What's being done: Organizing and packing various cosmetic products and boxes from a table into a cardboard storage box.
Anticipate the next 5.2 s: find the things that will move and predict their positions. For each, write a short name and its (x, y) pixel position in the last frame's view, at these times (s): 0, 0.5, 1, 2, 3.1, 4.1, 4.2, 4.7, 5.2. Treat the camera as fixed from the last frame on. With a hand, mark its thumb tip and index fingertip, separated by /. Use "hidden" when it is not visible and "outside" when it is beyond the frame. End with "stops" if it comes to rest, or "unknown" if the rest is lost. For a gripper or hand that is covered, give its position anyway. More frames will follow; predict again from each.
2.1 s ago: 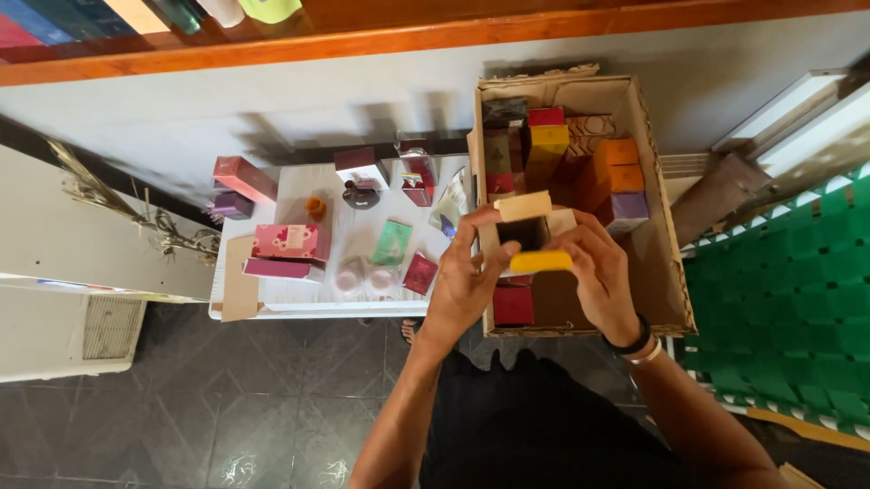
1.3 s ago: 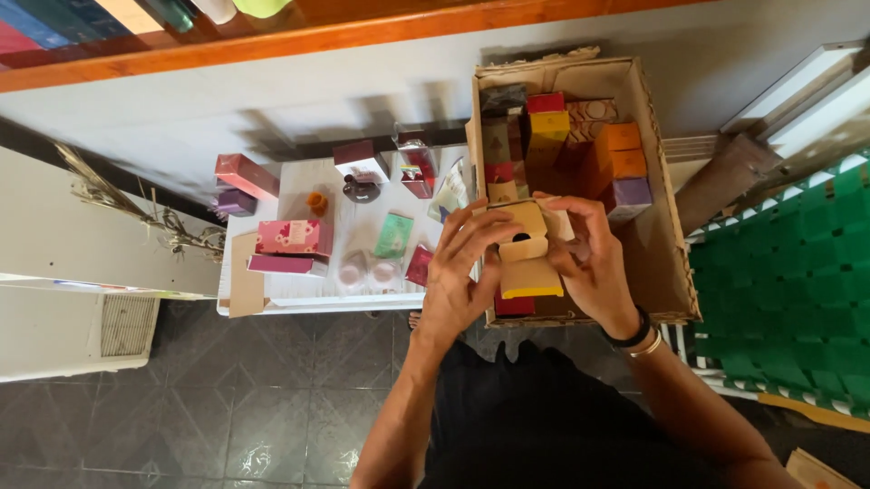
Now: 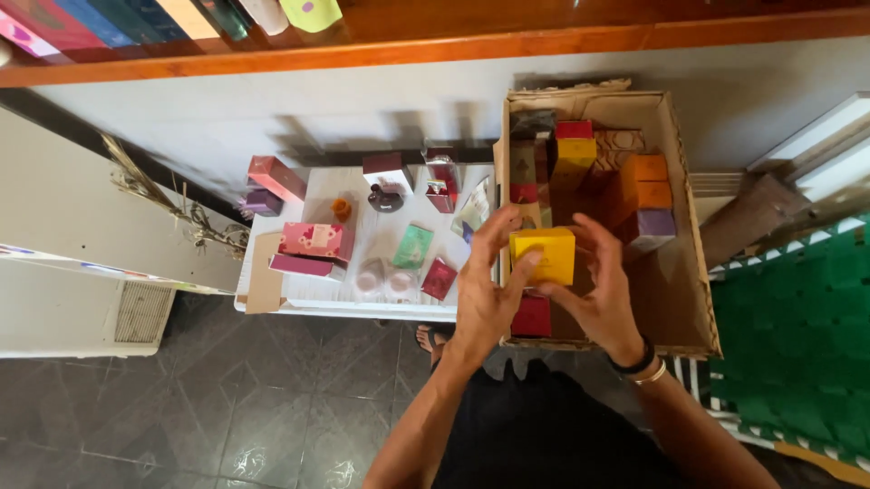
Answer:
yellow perfume box: (542, 257) (544, 255) (555, 245) (644, 255) (631, 253) (571, 315) stops
left hand: (542, 256)/(523, 213) (531, 232)/(535, 225) (494, 247)/(495, 225) (515, 281)/(523, 243) (550, 320)/(554, 288) (551, 311)/(551, 279) (550, 311)/(555, 285) (550, 301)/(552, 281) (542, 308)/(553, 287)
right hand: (538, 283)/(583, 212) (530, 289)/(555, 223) (547, 272)/(561, 208) (650, 278)/(671, 223) (663, 269)/(660, 242) (560, 267)/(568, 281) (558, 263)/(568, 280) (543, 265)/(550, 278) (632, 228)/(627, 202)

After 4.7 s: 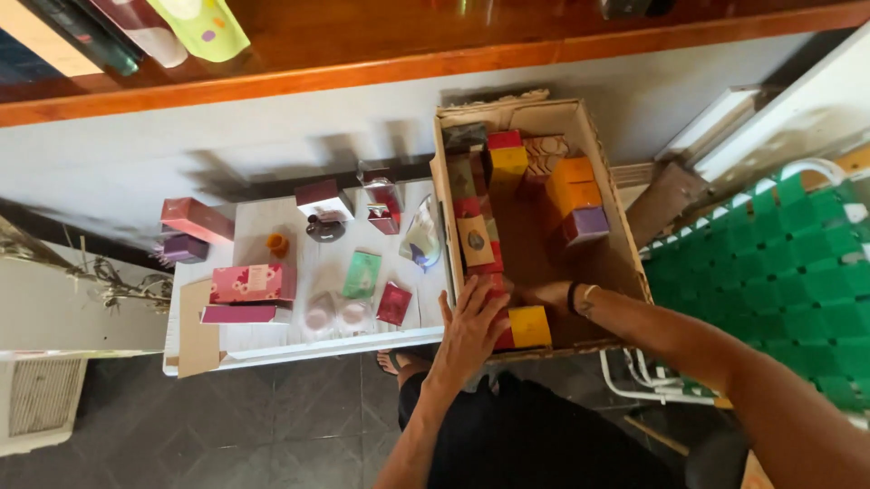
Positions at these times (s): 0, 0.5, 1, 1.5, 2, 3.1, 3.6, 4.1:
dark box in cellophane: (623, 8) (623, 8) (623, 8) outside (527, 171) (525, 260) (515, 270) (521, 268)
left hand: (510, 322)/(509, 302) (503, 331)/(512, 309) (501, 314)/(502, 308) (494, 310)/(491, 283) (559, 242)/(476, 160) (505, 312)/(514, 290) (511, 328)/(525, 309) (486, 314)/(497, 288)
right hand: (497, 284)/(505, 294) (578, 245)/(568, 218) outside outside (509, 204)/(607, 134) (517, 288)/(543, 242) (523, 285)/(533, 255) (513, 293)/(539, 248)

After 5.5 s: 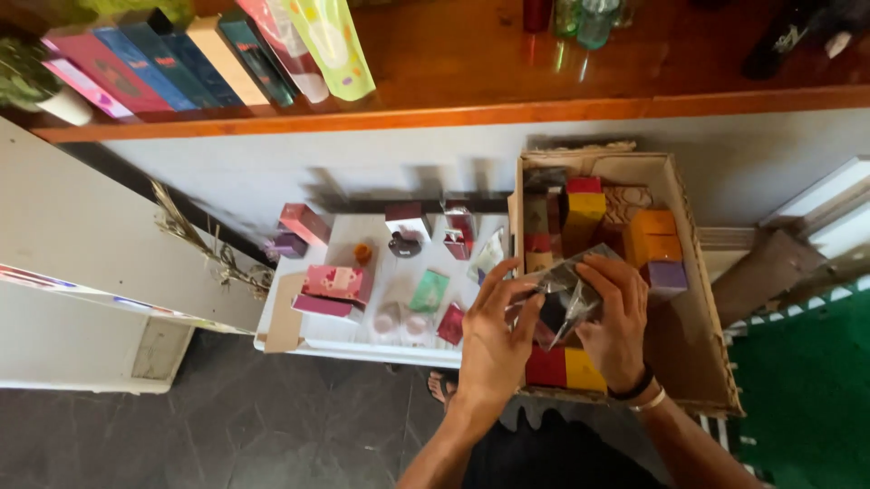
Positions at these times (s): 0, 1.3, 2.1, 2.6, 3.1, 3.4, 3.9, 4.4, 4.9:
dark box in cellophane: (571, 292) (573, 313) (578, 321) (568, 320) (564, 290) (558, 297) (548, 309) (548, 315) (557, 299)
left hand: (539, 296)/(538, 282) (538, 340)/(554, 336) (545, 336)/(565, 333) (556, 333)/(545, 292) (556, 316)/(551, 264) (550, 323)/(549, 281) (541, 320)/(536, 293) (559, 321)/(557, 309) (534, 331)/(530, 333)
right hand: (567, 322)/(582, 265) (590, 329)/(586, 287) (585, 322)/(593, 287) (578, 337)/(587, 291) (552, 311)/(591, 272) (555, 329)/(563, 294) (542, 335)/(559, 312) (559, 340)/(566, 309) (558, 328)/(565, 306)

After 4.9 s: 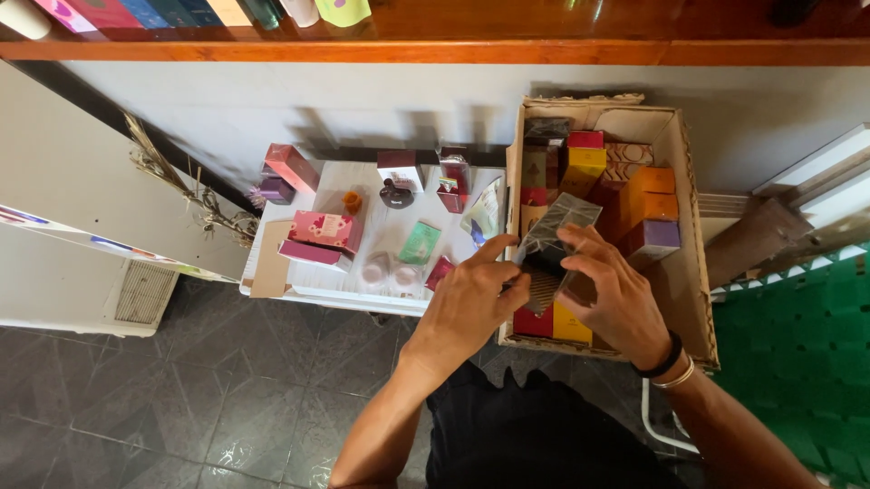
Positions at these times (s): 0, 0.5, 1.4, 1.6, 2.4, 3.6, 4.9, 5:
dark box in cellophane: (553, 249) (559, 251) (561, 285) (560, 289) (547, 311) (562, 261) (546, 282) (545, 291)
left hand: (528, 280)/(524, 282) (533, 249)/(540, 248) (537, 272)/(552, 268) (530, 286)/(553, 275) (537, 331)/(543, 291) (555, 264)/(563, 220) (520, 288)/(539, 290) (523, 286)/(541, 293)
right hand: (551, 280)/(561, 256) (545, 286)/(553, 262) (570, 320)/(563, 285) (571, 329)/(563, 286) (573, 343)/(551, 303) (563, 304)/(581, 247) (547, 327)/(549, 280) (551, 328)/(553, 285)

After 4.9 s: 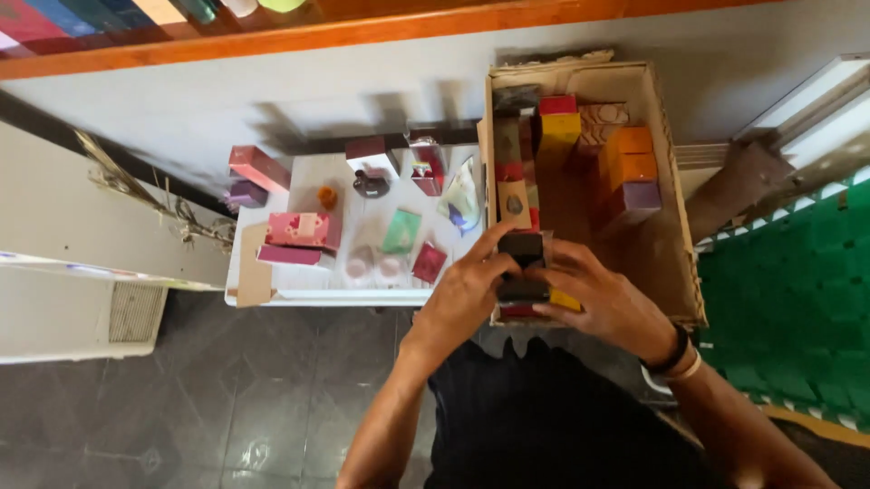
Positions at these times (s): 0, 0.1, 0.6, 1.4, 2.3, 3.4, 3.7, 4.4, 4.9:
dark box in cellophane: (523, 268) (524, 277) (537, 272) (539, 264) (540, 260) (530, 261) (527, 249) (534, 252) (539, 258)
black perfume bottle: outside outside outside outside (596, 245) (519, 255) (513, 236) hidden hidden
left hand: (498, 277)/(517, 278) (500, 275)/(519, 280) (513, 274)/(564, 271) (501, 271)/(556, 263) (521, 266)/(548, 255) (500, 254)/(534, 232) (490, 246)/(523, 218) (509, 262)/(517, 258) (518, 272)/(514, 283)
right hand: (530, 312)/(527, 265) (535, 313)/(532, 270) (596, 268)/(597, 205) outside (609, 294)/(617, 233) (543, 299)/(534, 236) (530, 289)/(536, 236) (534, 278)/(548, 253) (534, 284)/(550, 251)

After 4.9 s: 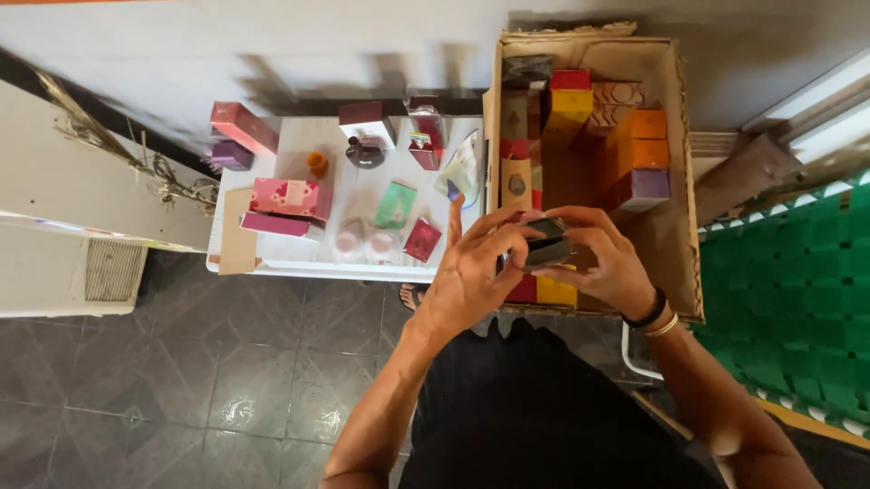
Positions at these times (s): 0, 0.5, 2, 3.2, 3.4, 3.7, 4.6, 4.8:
left hand: (522, 259)/(518, 271) (516, 255)/(517, 255) (515, 243)/(527, 221) (530, 215)/(525, 213) (534, 228)/(530, 211) (527, 236)/(525, 220) (534, 226)/(531, 232) (538, 229)/(531, 229)
right hand: (536, 270)/(556, 237) (536, 265)/(548, 241) (537, 265)/(542, 232) (545, 230)/(534, 205) (565, 253)/(539, 199) (559, 246)/(535, 207) (551, 204)/(552, 196) (567, 202)/(561, 175)

